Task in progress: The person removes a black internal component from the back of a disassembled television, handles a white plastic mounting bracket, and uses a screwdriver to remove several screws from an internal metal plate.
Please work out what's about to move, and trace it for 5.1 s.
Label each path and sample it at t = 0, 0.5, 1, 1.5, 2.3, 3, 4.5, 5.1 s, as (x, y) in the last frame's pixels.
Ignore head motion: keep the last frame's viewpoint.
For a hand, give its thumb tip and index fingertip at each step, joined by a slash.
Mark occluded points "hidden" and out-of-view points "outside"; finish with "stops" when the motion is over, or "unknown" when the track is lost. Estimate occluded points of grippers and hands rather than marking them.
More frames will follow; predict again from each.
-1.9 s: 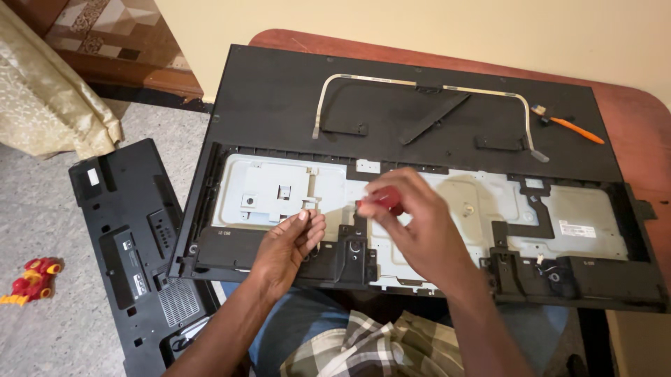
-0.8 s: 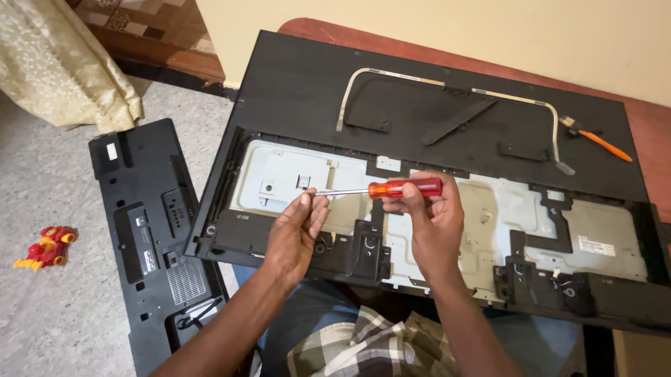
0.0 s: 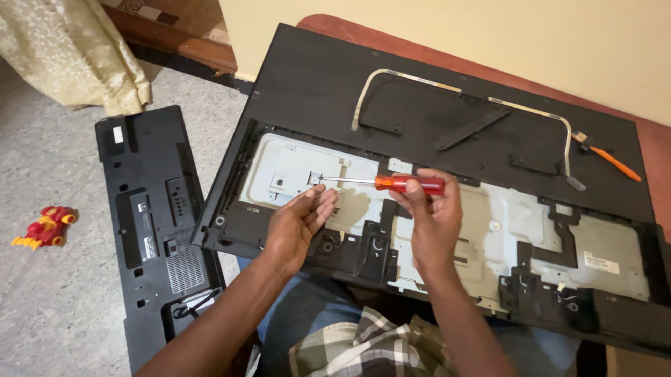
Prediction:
red-handled screwdriver: (389, 183) (398, 183) (394, 190) (434, 184) (424, 188) (402, 193) (395, 195) (395, 197)
left hand: (309, 195)/(323, 189) (264, 174)/(269, 163) (271, 176)/(279, 174) (289, 187)/(289, 185) (288, 191)/(284, 184) (294, 188)/(292, 182) (325, 195)/(322, 192) (325, 197)/(322, 193)
right hand: (413, 183)/(420, 173) (425, 183)/(430, 175) (422, 188)/(426, 178) (466, 184)/(468, 179) (455, 188)/(457, 182) (430, 191)/(431, 185) (423, 192)/(421, 189) (421, 191)/(419, 189)

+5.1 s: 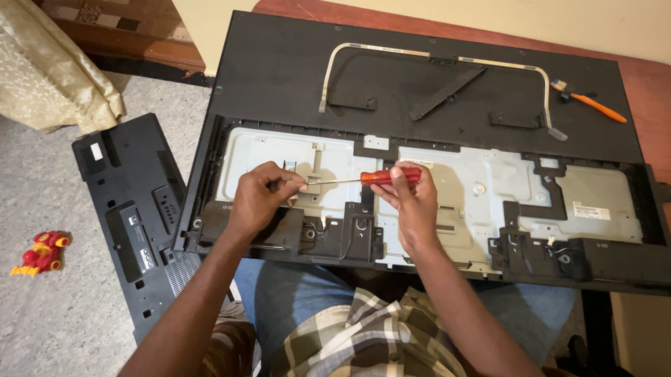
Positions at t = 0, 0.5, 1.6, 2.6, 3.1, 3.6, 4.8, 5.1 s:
red-handled screwdriver: (372, 178) (374, 140) (317, 117) (314, 128) (319, 134) (327, 134) (317, 141) (320, 141)
small black screw: (308, 183) (322, 151) (310, 153) stops
small black screw: hidden hidden hidden hidden (277, 164) (291, 168) stops
left hand: (302, 187)/(299, 183) (291, 176)/(288, 160) (263, 173)/(279, 160) (256, 163)/(267, 159) (278, 168)/(276, 159) (288, 174)/(286, 168) stops
right hand: (397, 169)/(396, 166) (386, 132)/(400, 118) (303, 106)/(310, 86) (315, 128)/(319, 116) (326, 132)/(328, 118) (340, 129)/(340, 122) (318, 127)/(317, 123) (331, 137)/(327, 126)

